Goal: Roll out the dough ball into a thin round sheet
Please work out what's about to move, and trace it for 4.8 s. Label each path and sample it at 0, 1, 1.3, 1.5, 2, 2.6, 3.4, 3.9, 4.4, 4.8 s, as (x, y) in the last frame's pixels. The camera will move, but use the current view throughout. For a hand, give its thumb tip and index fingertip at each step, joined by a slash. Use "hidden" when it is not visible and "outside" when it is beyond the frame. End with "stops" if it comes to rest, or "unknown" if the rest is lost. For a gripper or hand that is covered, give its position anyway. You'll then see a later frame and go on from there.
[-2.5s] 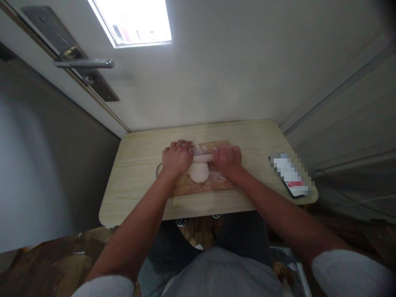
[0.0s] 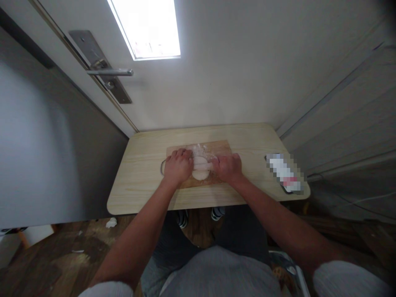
wooden rolling pin: (204, 166) (204, 170) (204, 171) (204, 170) (199, 165) (198, 165) (202, 174) (202, 173) (211, 169) (206, 169)
left hand: (191, 159)/(191, 155) (190, 162)/(190, 157) (191, 162)/(191, 157) (191, 163)/(191, 157) (184, 161)/(185, 155) (185, 159)/(185, 155) (190, 170)/(190, 164) (191, 169)/(192, 166) (203, 158)/(203, 162) (198, 159)/(197, 156)
right hand: (214, 159)/(218, 165) (216, 162)/(219, 168) (216, 163)/(219, 169) (216, 163)/(218, 169) (210, 155)/(214, 161) (208, 155)/(211, 161) (213, 163)/(216, 168) (212, 163)/(216, 168) (225, 163)/(227, 168) (216, 161)/(218, 166)

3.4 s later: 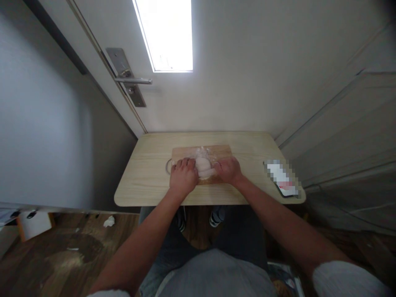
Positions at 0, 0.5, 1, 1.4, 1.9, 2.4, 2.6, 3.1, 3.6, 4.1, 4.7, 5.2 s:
wooden rolling pin: (205, 173) (205, 173) (213, 169) (208, 169) (210, 174) (209, 176) (208, 177) (208, 161) (207, 159) stops
left hand: (194, 168)/(194, 164) (194, 168)/(195, 165) (206, 158)/(206, 163) (201, 159)/(201, 157) (205, 163)/(204, 156) (204, 167)/(204, 161) (190, 165)/(191, 157) (198, 157)/(197, 158) (198, 153)/(198, 149) (199, 154)/(196, 151) (197, 151)/(196, 149) (197, 150)/(195, 149)
right hand: (215, 164)/(218, 169) (214, 164)/(217, 169) (226, 164)/(228, 170) (218, 162)/(220, 167) (218, 168)/(220, 173) (218, 172)/(220, 175) (223, 169)/(224, 174) (220, 157)/(222, 161) (214, 151)/(216, 153) (215, 152)/(217, 156) (211, 150)/(213, 147) (212, 149)/(212, 146)

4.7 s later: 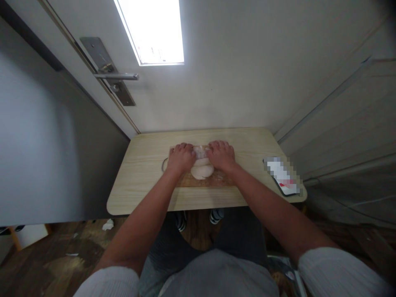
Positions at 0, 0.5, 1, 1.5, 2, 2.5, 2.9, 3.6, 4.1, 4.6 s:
wooden rolling pin: (202, 163) (202, 161) (203, 168) (206, 173) (206, 174) (204, 166) (202, 163) (200, 162) (202, 166) (205, 171)
left hand: (194, 152)/(192, 150) (193, 151)/(192, 149) (197, 160)/(195, 155) (200, 169)/(197, 162) (200, 171)/(198, 162) (197, 161)/(196, 155) (193, 154)/(193, 149) (192, 152)/(191, 147) (194, 158)/(193, 151) (198, 170)/(197, 163)
right hand: (209, 150)/(211, 146) (209, 149)/(210, 145) (211, 157)/(212, 154) (214, 166)/(213, 160) (215, 169)/(215, 160) (211, 159)/(211, 154) (208, 151)/(208, 146) (206, 149)/(207, 144) (209, 155)/(210, 153) (212, 167)/(213, 159)

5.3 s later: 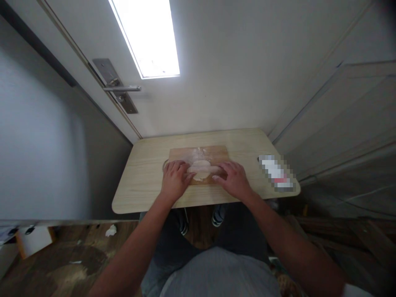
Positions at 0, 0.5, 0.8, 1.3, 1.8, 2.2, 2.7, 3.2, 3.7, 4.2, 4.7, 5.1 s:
wooden rolling pin: (204, 169) (224, 155) (216, 153) (212, 152) (212, 150) (211, 151) (212, 150) (199, 160) (198, 168) (196, 167) stops
white dough: (202, 169) (205, 166) (198, 162) (191, 168) (191, 167) (191, 167) (189, 169) (187, 172) stops
left hand: (194, 174)/(191, 168) (208, 174)/(204, 154) (202, 166)/(195, 151) (193, 169)/(188, 162) (199, 173)/(192, 160) (198, 170)/(195, 161) (199, 171)/(189, 161) (179, 155)/(176, 149) (191, 156)/(188, 152) (188, 157)/(188, 152) (189, 155)/(189, 150) (189, 152)/(188, 149)
right hand: (215, 176)/(217, 167) (232, 169)/(234, 169) (224, 166)/(225, 167) (219, 166)/(222, 164) (218, 164)/(221, 163) (218, 165)/(221, 164) (219, 165)/(221, 163) (214, 172)/(216, 168) (201, 172)/(204, 167) (200, 159)/(200, 154) (201, 157)/(199, 151) (200, 156)/(200, 149)

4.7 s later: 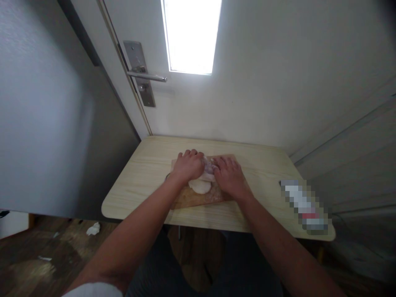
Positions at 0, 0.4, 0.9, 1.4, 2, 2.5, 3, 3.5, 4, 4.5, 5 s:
left hand: (203, 163)/(203, 157) (203, 159)/(202, 155) (201, 156)/(200, 154) (200, 154)/(199, 154) (201, 155)/(199, 156) (201, 157)/(199, 157) (201, 159)/(199, 158) (201, 160)/(199, 159) (200, 162)/(199, 161) (200, 164)/(199, 161) (199, 166)/(198, 163)

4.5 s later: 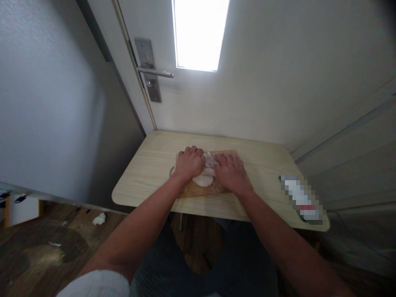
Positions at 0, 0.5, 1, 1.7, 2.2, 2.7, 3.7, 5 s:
wooden rolling pin: (209, 172) (209, 173) (209, 175) (208, 177) (208, 178) (208, 182) (209, 183) (223, 174)
left hand: (203, 157)/(202, 155) (203, 159)/(202, 156) (203, 161)/(202, 158) (201, 164)/(200, 161) (201, 167)/(200, 163) (202, 171)/(200, 165) (199, 172)/(200, 165) (209, 161)/(209, 157)
right hand: (217, 164)/(217, 157) (217, 165)/(217, 158) (217, 167)/(216, 160) (216, 171)/(217, 164) (215, 175)/(215, 169) (215, 181)/(216, 172) (213, 189)/(215, 182) (234, 163)/(237, 167)

